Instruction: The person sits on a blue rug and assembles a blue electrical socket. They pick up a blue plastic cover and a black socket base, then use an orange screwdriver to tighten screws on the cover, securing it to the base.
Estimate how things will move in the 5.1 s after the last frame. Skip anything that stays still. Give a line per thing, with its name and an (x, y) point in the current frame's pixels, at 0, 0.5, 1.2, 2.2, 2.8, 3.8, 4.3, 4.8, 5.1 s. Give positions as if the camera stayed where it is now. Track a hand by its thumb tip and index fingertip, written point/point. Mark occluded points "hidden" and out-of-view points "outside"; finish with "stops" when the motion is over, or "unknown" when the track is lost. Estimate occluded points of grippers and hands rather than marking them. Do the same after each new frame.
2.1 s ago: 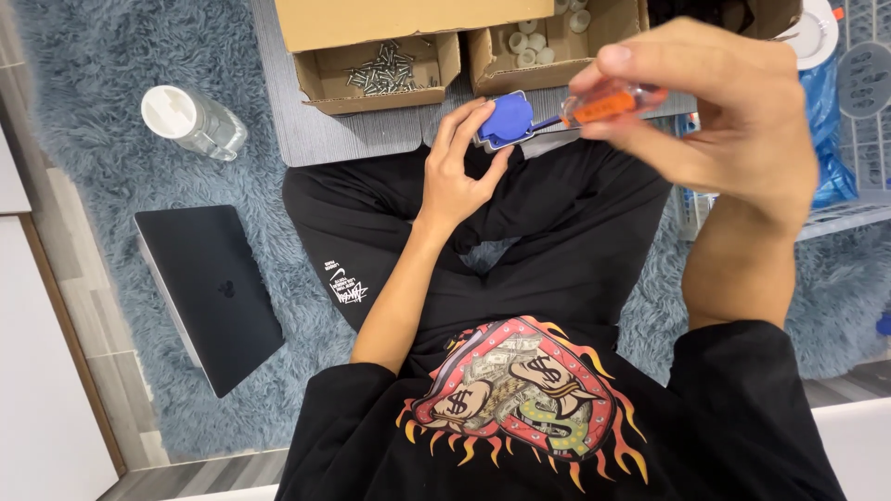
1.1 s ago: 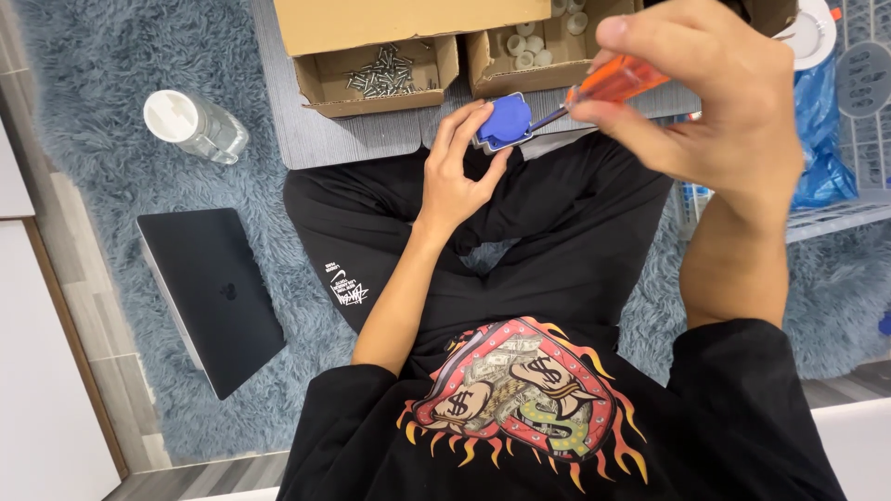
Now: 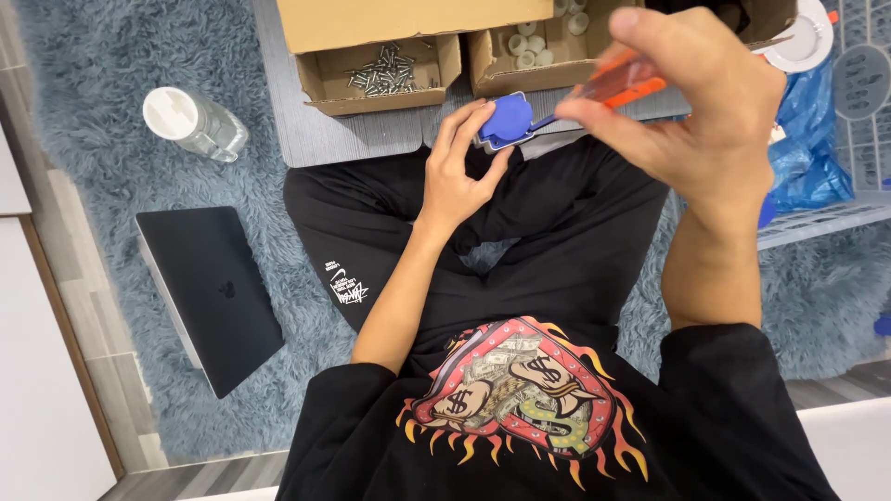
blue and white electrical socket: (507, 121) (507, 120) (488, 126) stops
orange-handled screwdriver: (601, 95) (659, 84) (487, 62) (590, 185) (567, 228) (570, 201) (614, 163) (672, 56) (623, 49)
small silver screw: hidden hidden hidden (441, 183) (444, 233) (471, 239) (538, 197) (522, 102) (509, 98)
left hand: (507, 147)/(492, 108) (506, 146)/(490, 108) (509, 147)/(480, 108) (431, 186)/(443, 171) (440, 236)/(437, 228) (474, 242)/(473, 234) (483, 195)/(479, 173) (504, 154)/(462, 104) (501, 154)/(460, 106)
right hand: (558, 97)/(620, 27) (622, 60)/(776, 26) (480, 90)/(505, 43) (644, 185)/(688, 162) (608, 236)/(650, 200) (597, 196)/(640, 149) (611, 169)/(681, 104) (711, 55)/(758, 6) (656, 50)/outside

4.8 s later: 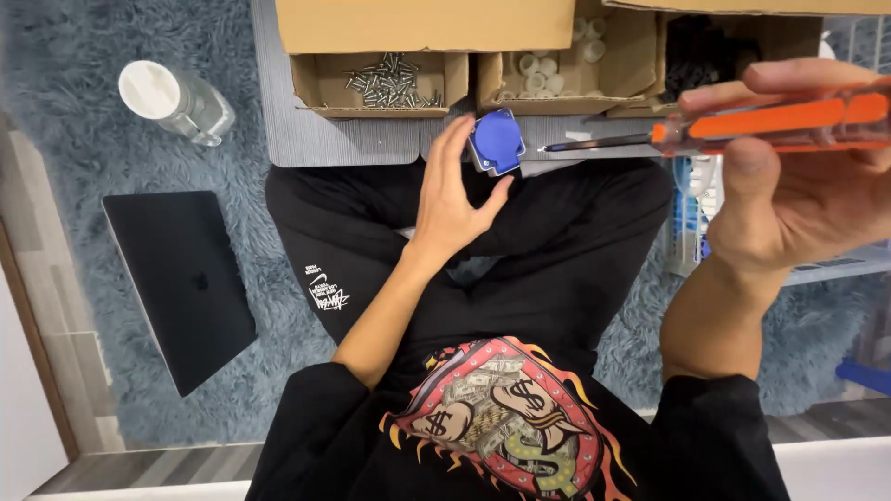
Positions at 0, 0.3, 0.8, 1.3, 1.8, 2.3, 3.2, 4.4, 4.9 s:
orange-handled screwdriver: (710, 129) (657, 109) (624, 99) (625, 113) (629, 112) (641, 90) (636, 108) (629, 120) (614, 130)
small silver screw: (542, 149) (528, 140) (531, 145) (530, 144) (535, 146) (534, 146) (525, 151) (531, 150) (519, 153)
right hand: (751, 134)/(813, 98) (688, 111)/(814, 43) (590, 102)/(688, 22) (638, 132)/(699, 22) (572, 87)/(674, 26) (602, 79)/(692, 54) (586, 99)/(693, 31) (625, 144)/(700, 44) (596, 135)/(690, 53)

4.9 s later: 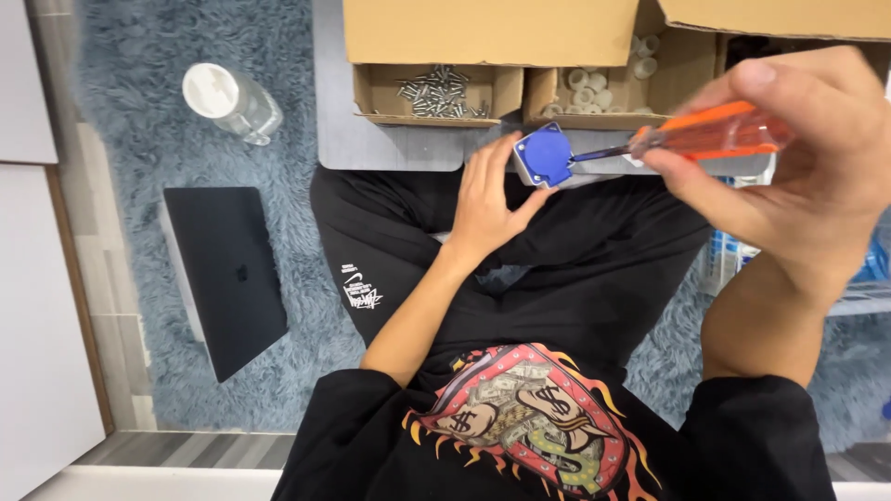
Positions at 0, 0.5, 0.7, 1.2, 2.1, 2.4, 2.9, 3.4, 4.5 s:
orange-handled screwdriver: (671, 141) (698, 119) (700, 123) (690, 137) (664, 125) (665, 136) (654, 145) (668, 133) (674, 132)
small silver screw: (569, 160) (591, 158) (593, 156) (591, 161) (572, 160) (572, 159) (575, 158) (579, 161) hidden
right hand: (649, 146)/(761, 66) (696, 141)/(775, 33) (692, 149)/(786, 47) (619, 120)/(741, 67) (625, 115)/(734, 42) (662, 154)/(734, 72) (604, 161)/(707, 80) (646, 137)/(708, 70) (642, 97)/(728, 51)

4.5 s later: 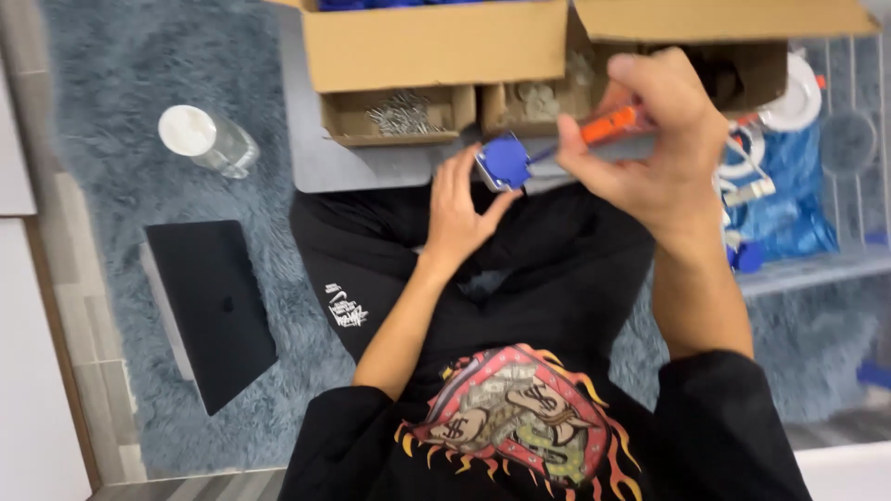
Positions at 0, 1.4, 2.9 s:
orange-handled screwdriver: (592, 134) (628, 163) (552, 314)
right hand: (566, 107)/(620, 65) (713, 166)/(694, 153) (559, 104)/(578, 121)

